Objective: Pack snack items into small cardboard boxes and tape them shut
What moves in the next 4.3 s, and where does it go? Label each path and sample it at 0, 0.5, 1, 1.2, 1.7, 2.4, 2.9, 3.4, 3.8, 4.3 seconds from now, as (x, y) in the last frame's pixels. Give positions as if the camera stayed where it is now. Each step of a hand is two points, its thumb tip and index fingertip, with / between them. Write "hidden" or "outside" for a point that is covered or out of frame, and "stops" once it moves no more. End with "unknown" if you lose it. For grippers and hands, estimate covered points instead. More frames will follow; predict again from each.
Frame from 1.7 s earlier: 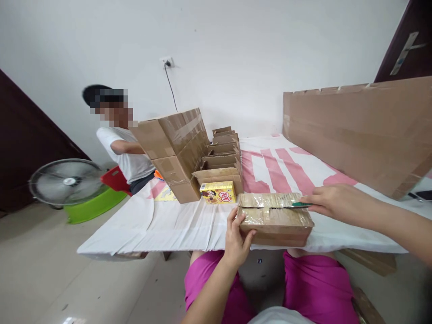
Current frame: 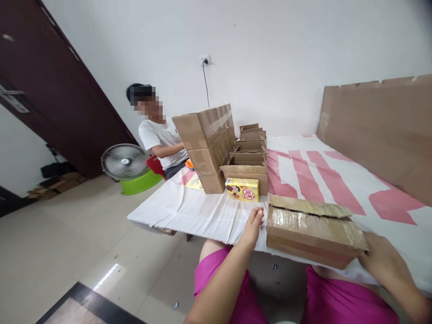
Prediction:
small taped cardboard box: hidden (309, 230) (321, 230) (297, 218) (302, 227) (302, 231) (298, 237) stops
left hand: (260, 209)/(264, 211) (257, 210)/(269, 206) (276, 245)/(272, 204) (269, 238)/(273, 212) (277, 240)/(264, 201) (275, 234)/(274, 219) (257, 228)/(274, 233) (274, 233)/(276, 226) stops

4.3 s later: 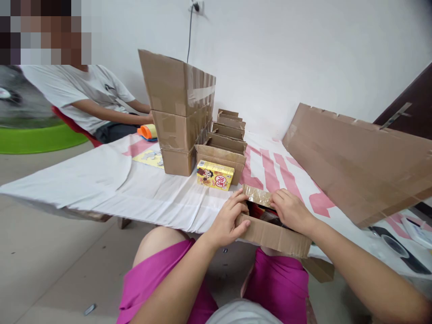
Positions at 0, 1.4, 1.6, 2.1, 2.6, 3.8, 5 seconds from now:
right hand: (273, 202)/(271, 206) (359, 246)/(358, 249) (350, 252)/(349, 254) (337, 258)/(336, 255) (304, 206)/(301, 205) (284, 205)/(281, 210) (284, 210)/(277, 213)

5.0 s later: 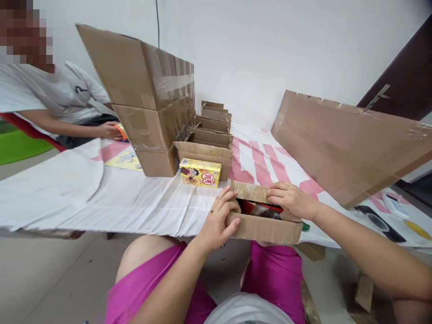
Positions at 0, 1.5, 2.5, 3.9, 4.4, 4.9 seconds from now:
right hand: (274, 203)/(268, 206) (280, 196)/(275, 200) (284, 201)/(275, 200) (325, 233)/(331, 240) (318, 220)/(318, 224) (296, 210)/(294, 206)

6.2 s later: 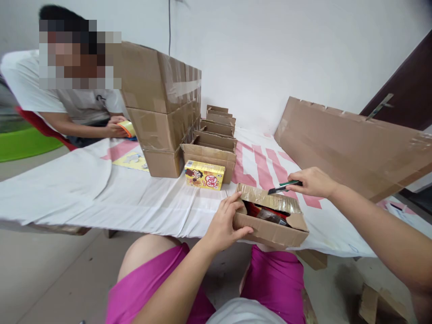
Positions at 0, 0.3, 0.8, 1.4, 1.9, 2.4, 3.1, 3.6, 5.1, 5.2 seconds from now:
green utility knife: (290, 184) (287, 187) (284, 190) (283, 189) (283, 196) (281, 190) (281, 192) (280, 195) (287, 193) (286, 199)
right hand: (287, 187)/(291, 186) (284, 189)/(289, 188) (282, 189)/(275, 188) (280, 191)/(275, 187) (281, 198)/(275, 194) (277, 193)/(277, 186) (276, 196)/(279, 191) (276, 198)/(278, 193) (277, 200)/(285, 196) (276, 206)/(283, 200)

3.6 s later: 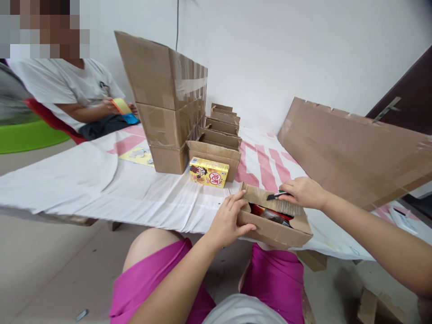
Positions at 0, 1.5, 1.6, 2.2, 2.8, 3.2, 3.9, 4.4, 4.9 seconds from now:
small taped cardboard box: (274, 219) (275, 216) (274, 216) (274, 214) (274, 213) (272, 217) (273, 217) (263, 209) (260, 201)
green utility knife: (286, 193) (294, 192) (292, 198) (301, 187) (324, 238) stops
red and clear snack packet: (272, 215) (272, 215) (272, 215) (272, 215) (272, 215) (271, 212) (275, 211) (310, 180) (293, 209)
left hand: (255, 227)/(249, 206) (255, 226)/(250, 205) (255, 226)/(250, 205) (255, 226)/(250, 205) (255, 226)/(251, 206) (251, 239)/(241, 192) (245, 227)/(236, 187) (238, 221)/(227, 183) (237, 224)/(222, 182)
right hand: (279, 198)/(282, 192) (281, 199)/(289, 195) (279, 205)/(286, 200) (294, 189)/(301, 190) (303, 192)/(299, 191) (279, 219)/(271, 215) (289, 204)/(284, 204) (334, 180)/(330, 179) (298, 209)/(298, 212)

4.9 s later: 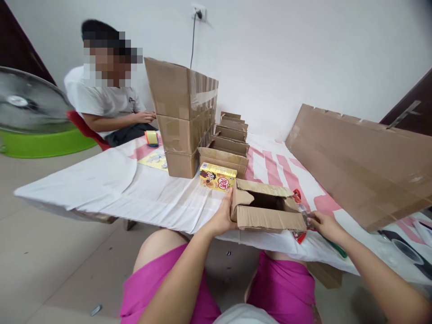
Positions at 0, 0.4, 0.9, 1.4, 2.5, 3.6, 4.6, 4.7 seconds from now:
small taped cardboard box: (267, 206) (269, 208) (269, 212) (269, 211) (256, 205) (257, 205) (263, 206) (263, 206)
green utility knife: (335, 247) (335, 247) (335, 247) (335, 247) (335, 247) (333, 227) (261, 267) (262, 265)
left hand: (244, 229)/(229, 187) (236, 219)/(242, 197) (248, 229)/(243, 207) (245, 226)/(243, 209) (252, 214)/(253, 222) (247, 213)/(247, 220) (255, 220)/(256, 226) (255, 220)/(255, 227)
right hand: (308, 216)/(307, 220) (303, 207)/(300, 198) (281, 206)/(280, 190) (284, 211)/(279, 188) (286, 230)/(282, 221) (317, 230)/(322, 230) (256, 251)/(251, 260) (258, 250)/(252, 259)

